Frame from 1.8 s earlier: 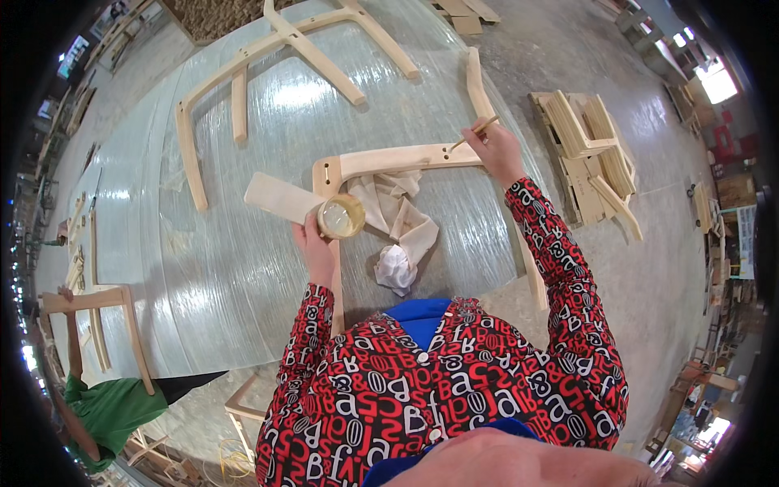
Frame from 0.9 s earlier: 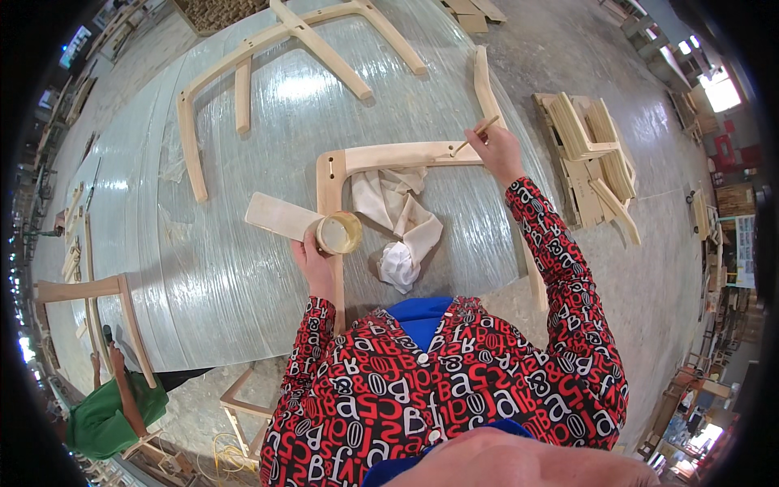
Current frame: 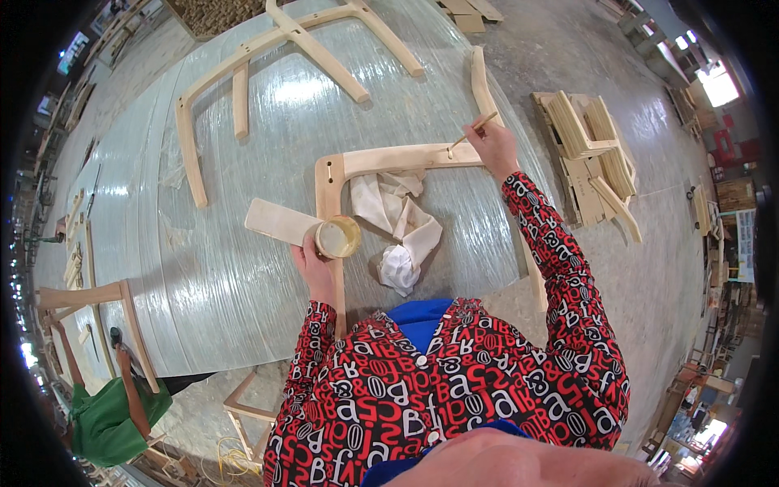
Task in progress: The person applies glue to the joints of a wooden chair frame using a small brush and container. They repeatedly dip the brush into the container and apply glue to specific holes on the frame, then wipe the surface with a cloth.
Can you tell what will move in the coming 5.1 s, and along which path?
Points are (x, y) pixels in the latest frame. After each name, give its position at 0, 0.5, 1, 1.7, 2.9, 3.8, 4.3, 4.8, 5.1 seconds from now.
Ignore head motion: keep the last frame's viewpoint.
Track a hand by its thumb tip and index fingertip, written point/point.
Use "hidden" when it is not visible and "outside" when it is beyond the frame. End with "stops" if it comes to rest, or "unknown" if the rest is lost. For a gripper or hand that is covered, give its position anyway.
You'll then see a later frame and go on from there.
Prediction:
thin wooden glue brush: (472, 131) (463, 133) (460, 137) (461, 143) (422, 166) (446, 156) (450, 161) (445, 169) (443, 171)
glue cup with flat paddle base: (335, 236) (332, 239) (322, 241) (328, 240) (342, 182) (362, 139) (361, 161) stops
left hand: (307, 236)/(303, 226) (306, 237)/(303, 228) (299, 241)/(295, 230) (302, 239)/(299, 229) (305, 175)/(302, 159) (321, 138)/(316, 121) (325, 160)/(324, 149) (319, 159)/(321, 145) (315, 157)/(316, 145)
right hand: (465, 128)/(474, 130) (458, 129)/(464, 132) (455, 136)/(461, 140) (457, 142)/(465, 145) (415, 171)/(413, 171) (451, 150)/(444, 154) (455, 159)/(452, 153) (440, 167)/(438, 167) (440, 167)/(437, 169)

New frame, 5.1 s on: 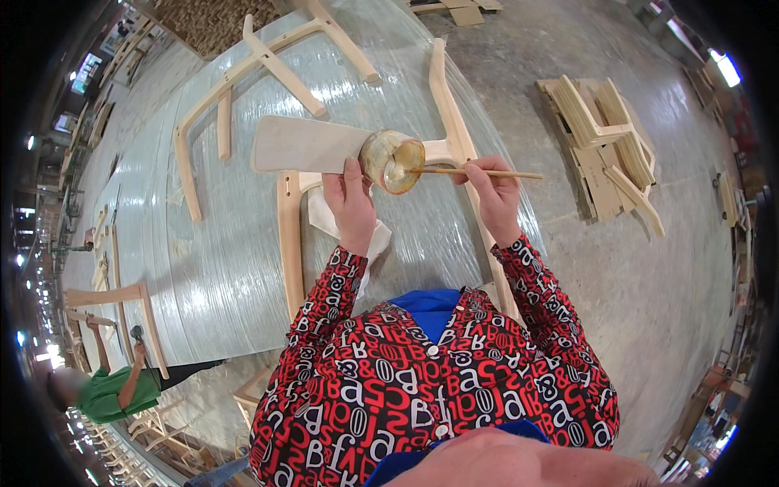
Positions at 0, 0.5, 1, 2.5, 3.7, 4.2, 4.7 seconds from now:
thin wooden glue brush: (475, 172) (466, 173) (464, 171) (484, 159) (478, 166) (477, 156) (472, 158)
glue cup with flat paddle base: (389, 161) (392, 170) (411, 170) (369, 240) (371, 242) (371, 239) (384, 241)
left hand: (349, 161)/(349, 148) (355, 167)/(352, 155) (377, 166)/(377, 154) (344, 232)/(345, 224) (347, 235)/(348, 226) (347, 232)/(348, 221) (358, 232)/(359, 223)
right hand: (471, 169)/(468, 170) (476, 168)/(472, 168) (476, 160)/(471, 173) (479, 156)/(489, 158) (472, 167)/(481, 168) (471, 156)/(478, 158) (465, 158)/(472, 159)

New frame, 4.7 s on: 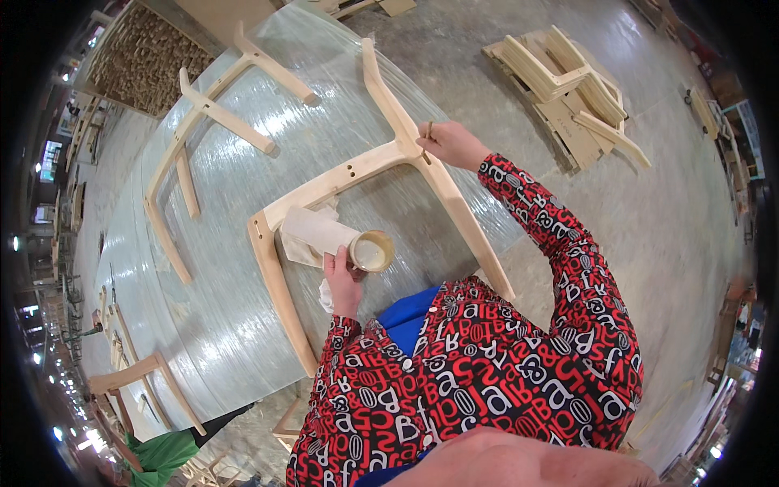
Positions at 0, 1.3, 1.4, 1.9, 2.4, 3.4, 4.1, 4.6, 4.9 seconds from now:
thin wooden glue brush: (427, 139) (425, 135) (426, 135) (427, 134) (438, 130) (467, 131) (466, 139) (460, 132) (458, 132)
glue cup with flat paddle base: (369, 251) (380, 243) (379, 245) (378, 243) (378, 235) (379, 232) (398, 224) (391, 228) (381, 232)
left hand: (340, 248)/(339, 239) (345, 241)/(346, 233) (346, 242)/(347, 232) (347, 242)/(348, 232) (349, 239)/(349, 228) (350, 232)/(350, 222) (373, 220)/(377, 217) (366, 234)/(374, 235) (357, 240)/(361, 244)
right hand: (420, 141)/(429, 140) (418, 139)/(426, 138) (419, 141)/(429, 140) (420, 136)/(431, 134) (432, 130)/(442, 134) (467, 124)/(468, 128) (470, 132)/(469, 139) (468, 124)/(463, 133) (464, 125)/(461, 132)

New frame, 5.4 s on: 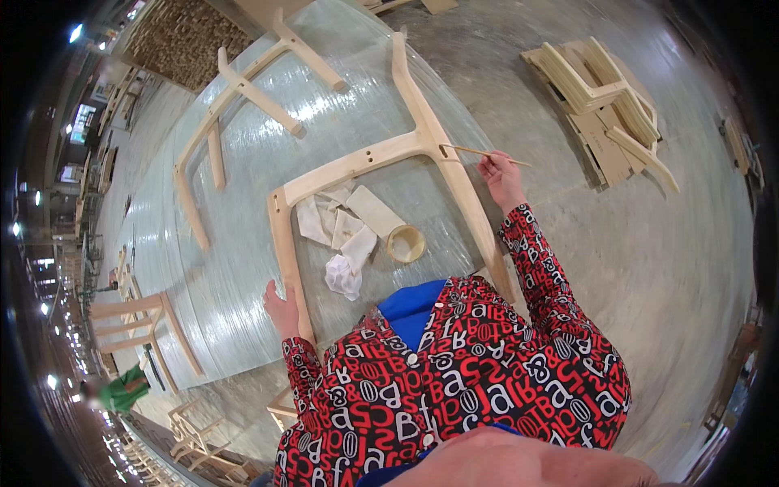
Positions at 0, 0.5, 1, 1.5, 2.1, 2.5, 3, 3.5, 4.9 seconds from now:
thin wooden glue brush: (484, 153) (502, 180) (481, 151) (338, 12) (541, 97) (543, 132) (547, 175) (466, 179) (429, 194)
glue cup with flat paddle base: (404, 242) (404, 242) (404, 242) (404, 242) (404, 242) (404, 242) (404, 242) (404, 242) (380, 226)
wooden chair side frame: (353, 163) (333, 178) (260, 207) (149, 265) (149, 217) (152, 290) stops
left hand: (286, 282)/(269, 279) (322, 288)/(315, 282) (314, 330)/(303, 322) (292, 294)/(289, 294) (206, 203)/(209, 204) (174, 203)/(169, 207) (432, 215)/(440, 215) (385, 204)/(394, 203) (371, 204)/(371, 210)
right hand: (495, 151)/(493, 152) (517, 173)/(508, 176) (499, 137)/(494, 146) (364, 3)/(356, 10) (558, 90)/(547, 94) (555, 123)/(548, 127) (551, 165)/(551, 172) (460, 173)/(464, 177) (427, 203)/(430, 198)

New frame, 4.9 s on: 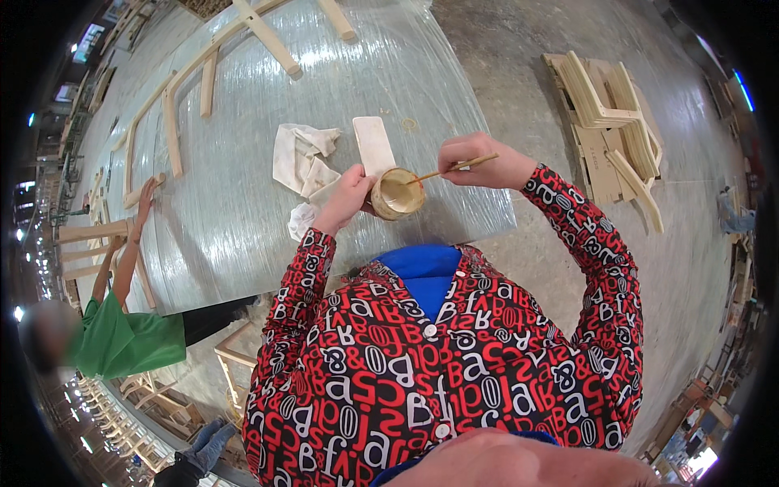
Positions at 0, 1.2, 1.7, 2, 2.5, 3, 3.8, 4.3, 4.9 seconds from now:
thin wooden glue brush: (453, 168) (559, 147) (526, 138) (489, 142) (480, 163) (477, 155) (542, 179) (516, 102) (192, 38)
glue cup with flat paddle base: (396, 192) (439, 189) stops
wooden chair side frame: (201, 55) (201, 55) (201, 55) (201, 55) (203, 46) (218, 87) (236, 42) outside (185, 137)
left hand: (376, 174)/(374, 181) (357, 178)/(356, 183) (260, 187)/(264, 190) (207, 188)/(202, 186) (190, 161)/(178, 164) (225, 201)/(232, 202) (187, 157)/(195, 147) (183, 204)/(192, 180) (232, 246)/(239, 236)
right hand: (449, 176)/(453, 171) (544, 146)/(542, 139) (502, 143)/(509, 131) (460, 152)/(470, 137) (459, 159)/(469, 138) (449, 170)/(457, 155) (529, 160)/(540, 152) (530, 90)/(504, 81) (185, 60)/(189, 43)

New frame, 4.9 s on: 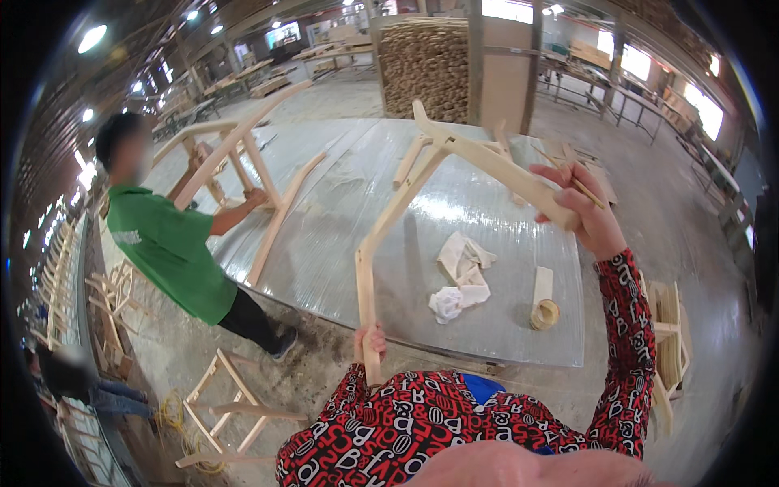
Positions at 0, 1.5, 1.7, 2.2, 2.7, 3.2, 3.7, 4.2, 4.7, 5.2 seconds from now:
thin wooden glue brush: (577, 185) (618, 281) (685, 350) (654, 434) (624, 449) hidden hidden hidden (623, 350) (622, 318)
wooden chair side frame: (399, 202) (424, 194) (486, 144) (677, 222) (664, 291) (652, 271) (641, 254) (631, 270) stops
left hand: (364, 322)/(378, 319) (378, 360)/(376, 362) (410, 342)/(406, 342) (534, 286)/(529, 280) (555, 293)/(550, 292) (565, 297)/(556, 298) (581, 282)/(575, 284) (572, 293)/(566, 293) (574, 299)/(567, 288) (535, 276)/(529, 276)
right hand: (561, 191)/(568, 182) (588, 326)/(604, 316) (659, 385)/(675, 373) (658, 425)/(651, 430) (631, 437)/(624, 444) (655, 394)/(650, 400) (656, 347)/(655, 353) (639, 352)/(637, 357) (619, 345)/(622, 347) (610, 321)/(615, 315)

